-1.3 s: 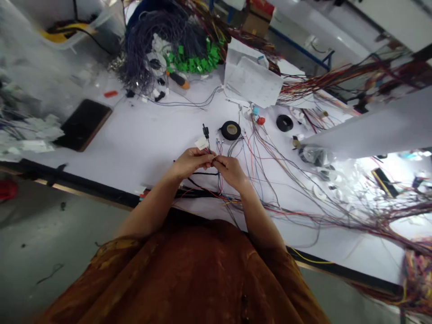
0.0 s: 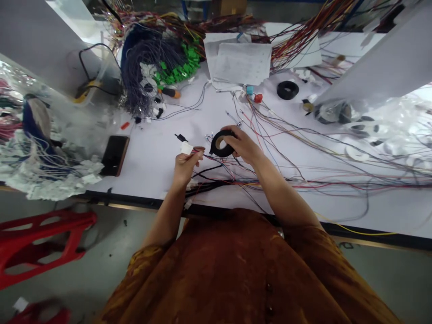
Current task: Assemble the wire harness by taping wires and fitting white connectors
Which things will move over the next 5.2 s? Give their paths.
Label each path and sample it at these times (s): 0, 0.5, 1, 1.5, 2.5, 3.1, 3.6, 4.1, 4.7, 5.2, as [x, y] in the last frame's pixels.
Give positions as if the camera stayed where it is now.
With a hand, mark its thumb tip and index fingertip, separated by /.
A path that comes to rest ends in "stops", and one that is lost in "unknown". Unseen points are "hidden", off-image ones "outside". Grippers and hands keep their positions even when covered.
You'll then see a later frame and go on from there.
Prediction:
black tape roll: [223, 143] [220, 168] [228, 145] [222, 150] [230, 152] [239, 155] [238, 171] [220, 150] [229, 145] [232, 167]
wire harness with white connector: [195, 153] [199, 149] [207, 159] [221, 165] [222, 164] [213, 154] [213, 146] [220, 164] [212, 168] [212, 158]
left hand: [203, 152]/[202, 159] [205, 146]/[206, 152] [213, 159]/[213, 160] [224, 163]/[221, 164] [232, 164]/[228, 162] [229, 160]/[225, 158] [225, 149]/[220, 155] [227, 159]/[228, 162] [219, 164]/[222, 165] [226, 161]/[223, 162]
right hand: [225, 140]/[220, 133] [218, 171]/[218, 151] [228, 141]/[224, 139] [217, 150]/[221, 145] [232, 159]/[230, 159] [239, 154]/[241, 145] [234, 173]/[235, 157] [230, 159]/[229, 169] [232, 145]/[229, 135] [231, 167]/[229, 162]

